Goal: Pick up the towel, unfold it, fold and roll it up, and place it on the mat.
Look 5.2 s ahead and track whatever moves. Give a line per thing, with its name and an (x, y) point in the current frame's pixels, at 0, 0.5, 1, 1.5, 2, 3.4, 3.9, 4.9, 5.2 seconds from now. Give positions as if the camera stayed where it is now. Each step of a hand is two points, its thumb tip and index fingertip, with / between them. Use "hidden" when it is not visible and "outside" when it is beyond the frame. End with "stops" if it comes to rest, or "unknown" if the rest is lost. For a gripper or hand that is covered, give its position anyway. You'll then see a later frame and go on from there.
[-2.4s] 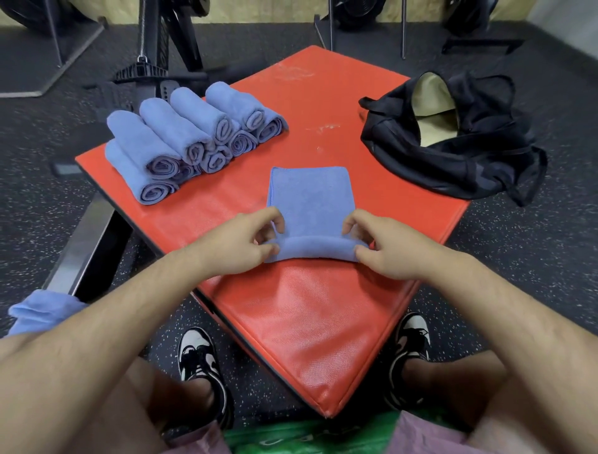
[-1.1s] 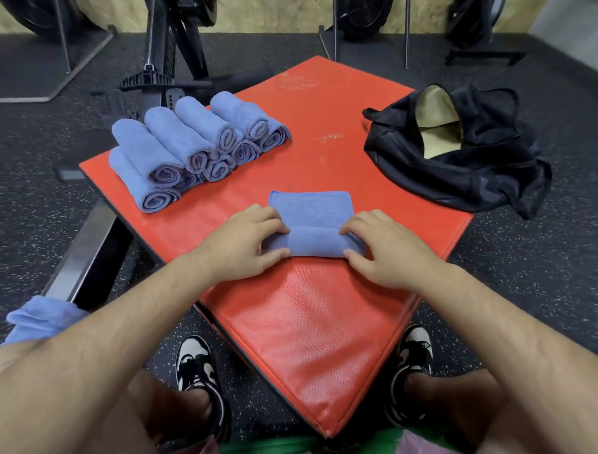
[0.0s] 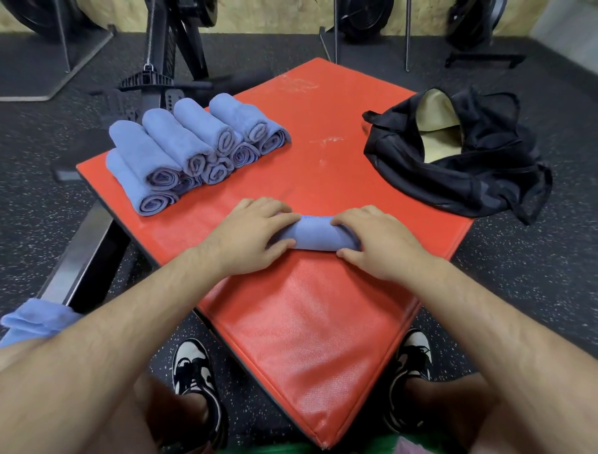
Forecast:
blue towel: (315, 233) (315, 216) (309, 187) (289, 150) (255, 142) (126, 110) (144, 123) stops
blue towel: (37, 317) (37, 317) (37, 317) (37, 317) (37, 317) (37, 317) (37, 317) (57, 311) (57, 286)
left hand: (292, 241)/(299, 216) (301, 229)/(307, 197) (295, 197)/(294, 159) (259, 150)/(251, 116) (248, 127)/(227, 102) (107, 146)/(103, 131) (12, 286)/(8, 267) (3, 304)/(1, 280) outside
right hand: (338, 252)/(332, 224) (336, 218)/(326, 198) (332, 199)/(330, 166) (321, 160)/(327, 130) (274, 170)/(261, 138) (106, 139)/(115, 122) (11, 276)/(21, 261) (2, 263)/outside outside

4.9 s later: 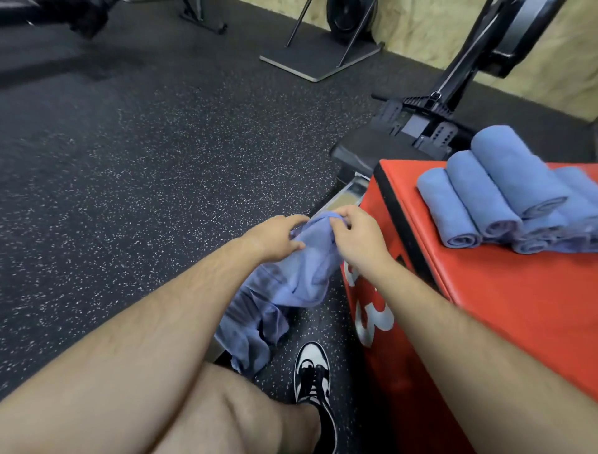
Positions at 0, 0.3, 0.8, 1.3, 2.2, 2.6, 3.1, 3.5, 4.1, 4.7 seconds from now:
blue towel: (306, 265) (338, 254) (442, 235) outside outside outside outside outside outside outside
left hand: (302, 245)/(305, 223) (337, 214)/(339, 215) (504, 175)/(507, 157) outside outside outside outside outside outside outside
right hand: (337, 221)/(329, 223) (358, 215)/(360, 199) (532, 165)/(523, 156) outside outside outside outside unknown

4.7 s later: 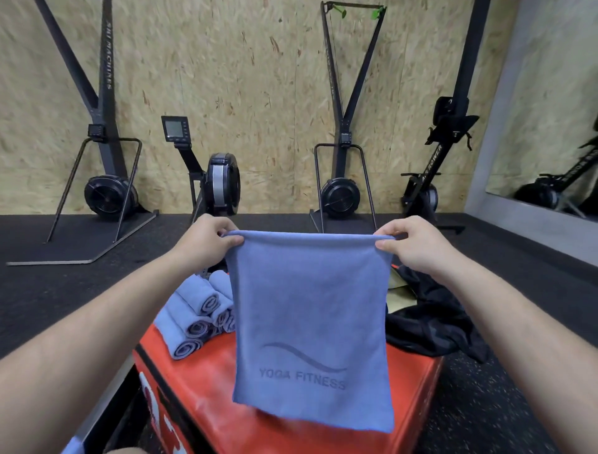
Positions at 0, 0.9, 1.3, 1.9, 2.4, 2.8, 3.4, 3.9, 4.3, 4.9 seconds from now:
blue towel: (312, 326) (308, 348) (307, 353) (311, 378) (310, 407) (309, 413) (310, 410) (312, 397) (312, 402) (310, 375)
left hand: (239, 237)/(238, 241) (259, 379)/(256, 383) (295, 376)/(289, 361) (307, 395)/(303, 368) (294, 358)/(290, 340) (281, 350)/(272, 343) (263, 340)/(259, 338) (267, 328)/(262, 328) (267, 333)/(264, 333) (257, 312)/(259, 308)
right hand: (381, 243)/(376, 245) (362, 387)/(361, 385) (332, 386)/(336, 363) (321, 404)/(327, 375) (340, 361)/(335, 359) (339, 350)/(342, 347) (351, 342)/(353, 343) (355, 330)/(357, 334) (349, 336)/(353, 338) (361, 314)/(361, 313)

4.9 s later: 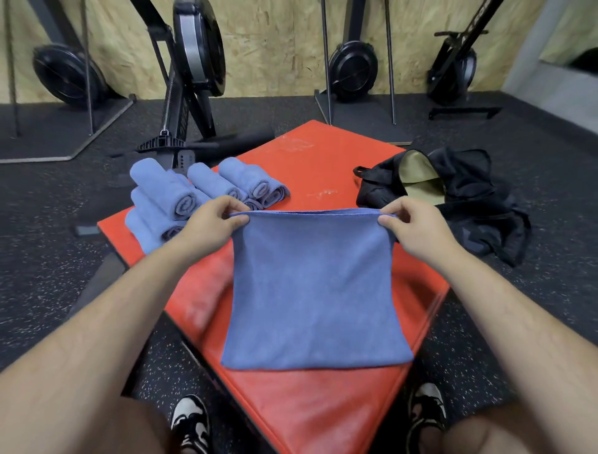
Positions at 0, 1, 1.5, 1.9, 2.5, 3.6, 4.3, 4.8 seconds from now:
blue towel: (314, 288) (321, 244) (318, 229) (327, 212) (323, 319) (322, 289) (314, 288) (314, 278)
left hand: (245, 218)/(248, 212) (162, 108)/(158, 114) (215, 152)/(222, 150) (244, 206)/(240, 205) (238, 302)/(233, 305) (295, 268)/(289, 259) (284, 271)/(280, 248) (302, 283)/(297, 273)
right hand: (382, 218)/(382, 216) (509, 119)/(515, 132) (431, 160)/(429, 163) (415, 213)/(412, 211) (412, 315)/(414, 316) (355, 264)/(358, 249) (351, 281)/(355, 257) (317, 285)/(322, 265)

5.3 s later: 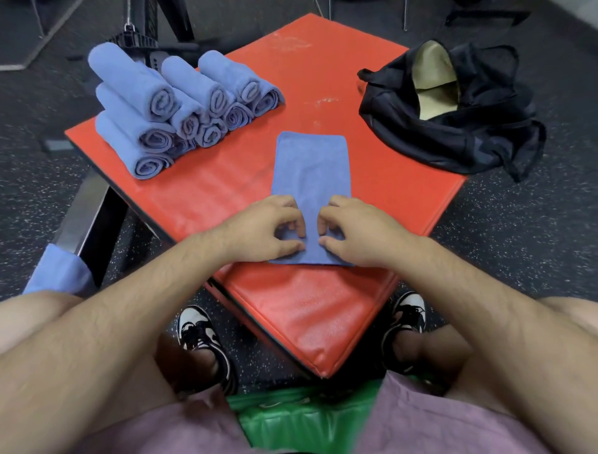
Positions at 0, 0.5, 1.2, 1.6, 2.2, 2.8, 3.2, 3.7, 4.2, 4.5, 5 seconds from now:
blue towel: (311, 197) (311, 194) (312, 189) (311, 188) (311, 194) (312, 189) (313, 199) (312, 193) (314, 203) (312, 198) (319, 210)
left hand: (303, 247)/(302, 236) (299, 252)/(295, 244) (275, 229)/(283, 225) (277, 227)/(287, 227) (274, 224)/(281, 216) (277, 229)/(284, 212) (277, 216)/(287, 208) (283, 222)/(288, 197) (283, 198)/(291, 195) (289, 221)/(291, 192) (297, 211)/(311, 197)
right hand: (319, 242)/(322, 235) (324, 265)/(327, 245) (340, 231)/(337, 229) (342, 229)/(337, 234) (348, 233)/(339, 225) (349, 232)/(340, 220) (351, 223)/(342, 212) (342, 225)/(338, 206) (345, 204)/(337, 196) (335, 224)/(332, 194) (342, 214)/(336, 205)

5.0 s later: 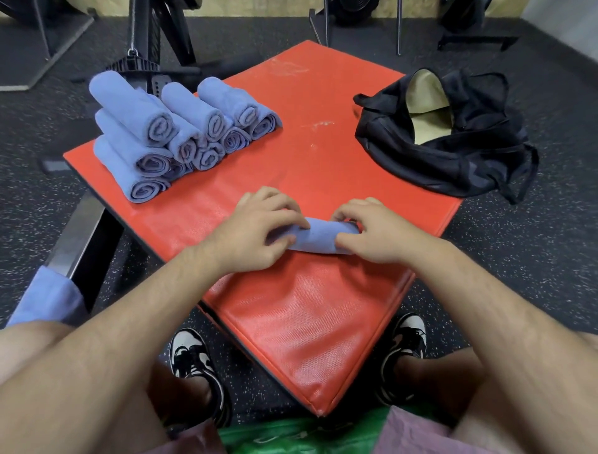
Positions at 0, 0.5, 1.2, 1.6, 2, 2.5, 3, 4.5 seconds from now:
blue towel: (316, 236) (312, 218) (313, 125) (297, 119) (276, 109) (231, 89) (173, 84) (165, 81)
left hand: (293, 238)/(307, 223) (304, 237)/(305, 198) (296, 131)/(294, 82) (282, 121)/(268, 76) (276, 92)/(250, 64) (227, 93)/(195, 36) (153, 100)/(145, 92) outside
right hand: (339, 240)/(333, 231) (325, 239)/(319, 203) (344, 142)/(346, 92) (325, 127)/(330, 94) (291, 132)/(286, 86) (249, 106)/(244, 80) (180, 83)/(174, 77) outside/(6, 301)

